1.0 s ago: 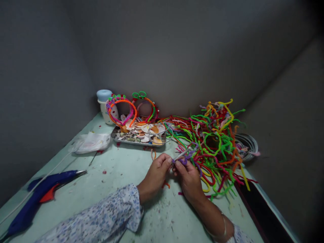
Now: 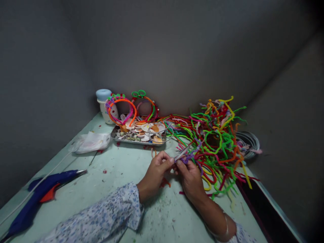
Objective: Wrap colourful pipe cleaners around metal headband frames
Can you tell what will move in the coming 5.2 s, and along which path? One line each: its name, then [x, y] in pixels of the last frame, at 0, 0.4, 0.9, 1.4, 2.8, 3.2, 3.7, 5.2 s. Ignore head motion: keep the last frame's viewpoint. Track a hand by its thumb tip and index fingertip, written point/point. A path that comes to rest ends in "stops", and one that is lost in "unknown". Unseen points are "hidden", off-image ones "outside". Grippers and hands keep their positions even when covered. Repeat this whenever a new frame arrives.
purple pipe cleaner: [187, 159] [188, 157] [189, 156] [193, 152] [187, 151] [185, 151] [187, 151] [189, 150]
right hand: [178, 161]/[176, 164] [177, 160]/[175, 160] [177, 161]/[176, 159] [185, 157]/[186, 160] [177, 164]/[177, 168] [176, 163]/[175, 164] [177, 164]/[176, 169] [199, 147]/[195, 151]

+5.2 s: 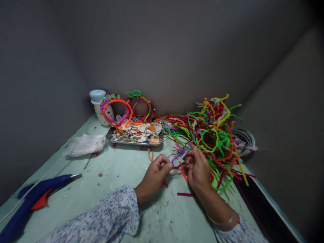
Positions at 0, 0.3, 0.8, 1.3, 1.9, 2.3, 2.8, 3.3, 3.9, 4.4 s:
purple pipe cleaner: [185, 150] [185, 154] [181, 152] [178, 158] [177, 160] [176, 156] [173, 146] stops
metal headband frame: [182, 157] [183, 158] [181, 156] [194, 177] [192, 175] [189, 165] [181, 154] stops
left hand: [175, 163]/[170, 168] [175, 164]/[170, 169] [172, 161]/[169, 166] [184, 179]/[177, 182] [181, 177]/[177, 180] [177, 168]/[172, 173] [171, 160]/[168, 164] [172, 162]/[169, 166] [173, 161]/[172, 165] [174, 164]/[175, 164]
right hand: [196, 146]/[191, 150] [191, 147]/[190, 150] [178, 153]/[177, 160] [175, 155]/[171, 158] [171, 161]/[167, 162] [176, 155]/[172, 157] [174, 162]/[172, 164] [174, 163]/[174, 168] [182, 157]/[177, 160] [180, 156]/[177, 162]

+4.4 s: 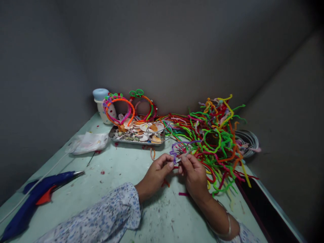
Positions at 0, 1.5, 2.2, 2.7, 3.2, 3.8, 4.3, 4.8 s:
purple pipe cleaner: [175, 144] [171, 138] [171, 135] [173, 136] [176, 139] [180, 144] [185, 153] [177, 141]
metal headband frame: [182, 155] [182, 153] [183, 152] [183, 152] [182, 152] [181, 152] [176, 151] [177, 149]
left hand: [176, 163]/[177, 164] [175, 164]/[173, 163] [174, 163]/[172, 164] [173, 163]/[173, 163] [174, 163]/[174, 165] [173, 162]/[173, 165] [172, 163]/[172, 167] [172, 157]/[172, 162]

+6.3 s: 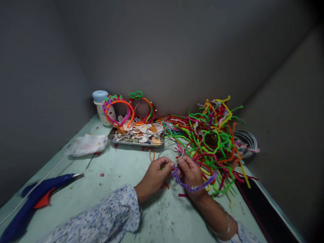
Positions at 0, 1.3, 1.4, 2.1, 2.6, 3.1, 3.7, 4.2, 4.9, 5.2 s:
purple pipe cleaner: [187, 187] [189, 195] [189, 198] [189, 199] [189, 200] [189, 198] [190, 198] [188, 195] [188, 194] [188, 192]
left hand: [176, 162]/[174, 169] [174, 164]/[174, 170] [173, 164]/[174, 169] [173, 166]/[174, 169] stops
right hand: [180, 158]/[179, 167] [180, 159]/[180, 168] [179, 159]/[180, 168] [183, 158]/[183, 167] [183, 158]/[183, 166] [184, 159]/[183, 167] [184, 158]/[183, 167] [183, 158]/[182, 167] [183, 158]/[183, 167] [188, 155]/[183, 160]

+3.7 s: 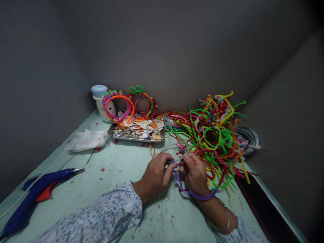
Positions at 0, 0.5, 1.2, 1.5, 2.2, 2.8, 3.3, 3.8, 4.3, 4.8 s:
purple pipe cleaner: [190, 192] [188, 190] [188, 189] [189, 187] [185, 160] [182, 158] [181, 157] [179, 156] [179, 156] [176, 144]
metal headband frame: [174, 148] [173, 147] [173, 147] [175, 150] [176, 148] [175, 145] [174, 145] [174, 142] [179, 157] [188, 162]
left hand: [174, 165]/[174, 162] [173, 164]/[174, 165] [172, 164]/[174, 165] [172, 163]/[174, 164] [166, 155]/[165, 155] [163, 152]/[162, 152] [161, 149]/[160, 150] [158, 147]/[158, 148] [160, 148]/[161, 150] [161, 150]/[162, 152]
right hand: [185, 154]/[184, 163] [184, 154]/[183, 163] [184, 153]/[184, 162] [189, 151]/[184, 156] [186, 149]/[184, 146] [187, 151]/[185, 151] [186, 152]/[185, 151] [185, 154]/[185, 155] [181, 158]/[177, 153] [197, 150]/[184, 140]

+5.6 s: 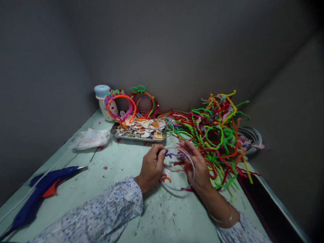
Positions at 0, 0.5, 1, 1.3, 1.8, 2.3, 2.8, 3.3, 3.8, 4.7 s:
purple pipe cleaner: [180, 155] [175, 157] [175, 152] [176, 155] [176, 160] [177, 161] [178, 160] [177, 160] [178, 147] [189, 155]
metal headband frame: [192, 166] [192, 166] [191, 166] [190, 166] [197, 175] [202, 184] [203, 184] [202, 182] [201, 185] [204, 184]
left hand: [164, 150]/[166, 153] [163, 149]/[165, 153] [162, 149]/[164, 152] [162, 150]/[164, 153] [166, 154]/[168, 156] [171, 160]/[171, 161] [171, 160]/[171, 162] [171, 159]/[170, 159] [169, 159]/[169, 161] [175, 157]/[172, 156]
right hand: [188, 153]/[187, 142] [179, 154]/[174, 150] [184, 149]/[185, 142] [182, 154]/[189, 145] [180, 157]/[181, 149] [182, 156]/[180, 154] [182, 157]/[181, 156] [183, 155]/[181, 154] [182, 157]/[180, 156] [176, 159]/[175, 155]

